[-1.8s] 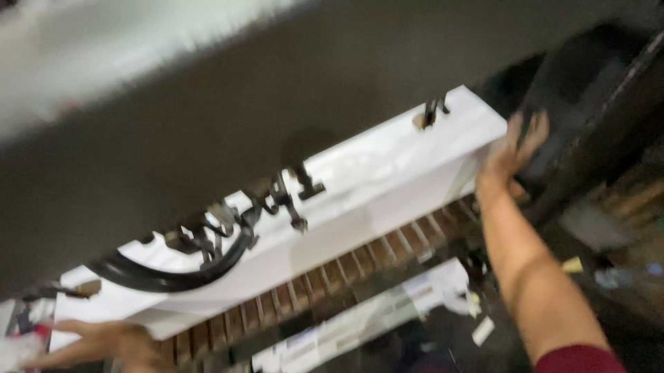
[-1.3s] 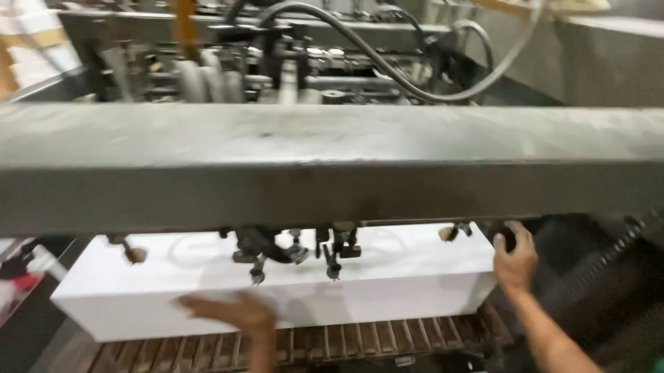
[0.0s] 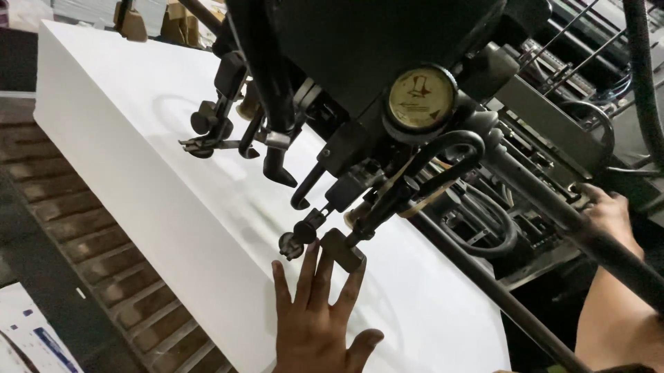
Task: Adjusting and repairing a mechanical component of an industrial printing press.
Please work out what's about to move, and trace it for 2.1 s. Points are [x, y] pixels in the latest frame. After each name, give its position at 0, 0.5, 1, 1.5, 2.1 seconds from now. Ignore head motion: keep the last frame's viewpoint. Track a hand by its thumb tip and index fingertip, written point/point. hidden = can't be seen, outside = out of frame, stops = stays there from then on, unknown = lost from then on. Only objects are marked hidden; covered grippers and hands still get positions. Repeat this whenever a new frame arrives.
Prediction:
left hand: [379, 330]/[356, 262] [375, 317]/[357, 251] [368, 309]/[354, 247] [371, 301]/[359, 252] [366, 313]/[355, 259]
right hand: [574, 217]/[578, 194] [591, 187]/[614, 181] [563, 183]/[584, 176] [622, 189]/[639, 186] [608, 193]/[621, 192]

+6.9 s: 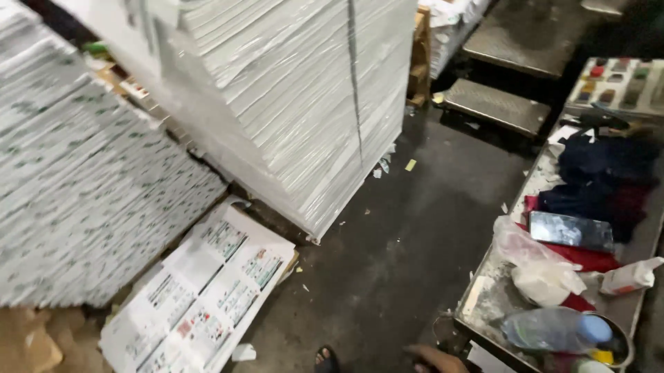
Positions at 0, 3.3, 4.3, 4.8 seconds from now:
left hand: [290, 339]/[290, 343] outside outside outside

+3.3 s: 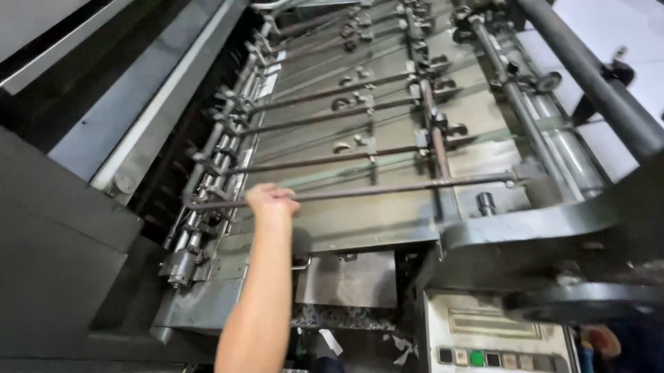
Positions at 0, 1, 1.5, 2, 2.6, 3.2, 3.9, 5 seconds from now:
left hand: [267, 182]/[264, 189] [237, 241]/[225, 220] [255, 261]/[250, 251] unknown

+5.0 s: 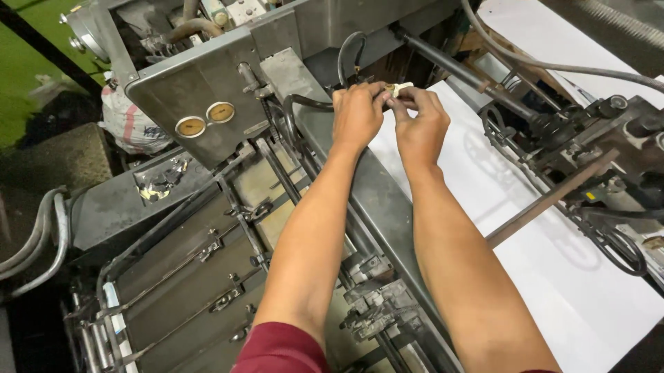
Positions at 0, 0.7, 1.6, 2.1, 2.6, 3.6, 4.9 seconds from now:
small brass fitting wrapped in pale tape: [398, 90] [391, 90] [399, 94] [402, 89] [399, 90] [390, 132] [355, 160]
left hand: [384, 92]/[384, 86] [381, 95]/[386, 90] [384, 99]/[387, 101] [387, 97]/[389, 98] [388, 97]/[388, 98] [372, 66]/[365, 100] [370, 172]/[347, 156]
right hand: [390, 104]/[399, 92] [392, 89]/[402, 93] [399, 98]/[401, 85] [407, 94]/[412, 94] [406, 94]/[411, 92] [397, 121]/[396, 123] [377, 165]/[369, 151]

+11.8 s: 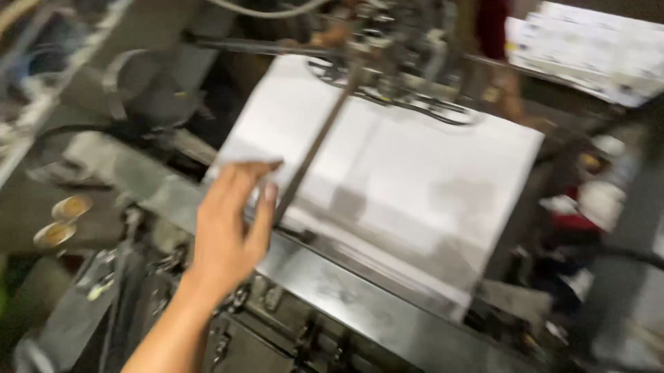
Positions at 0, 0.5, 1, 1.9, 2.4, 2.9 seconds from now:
left hand: [269, 185]/[276, 164] outside outside outside outside outside
right hand: [616, 304]/[611, 274] outside outside outside outside outside

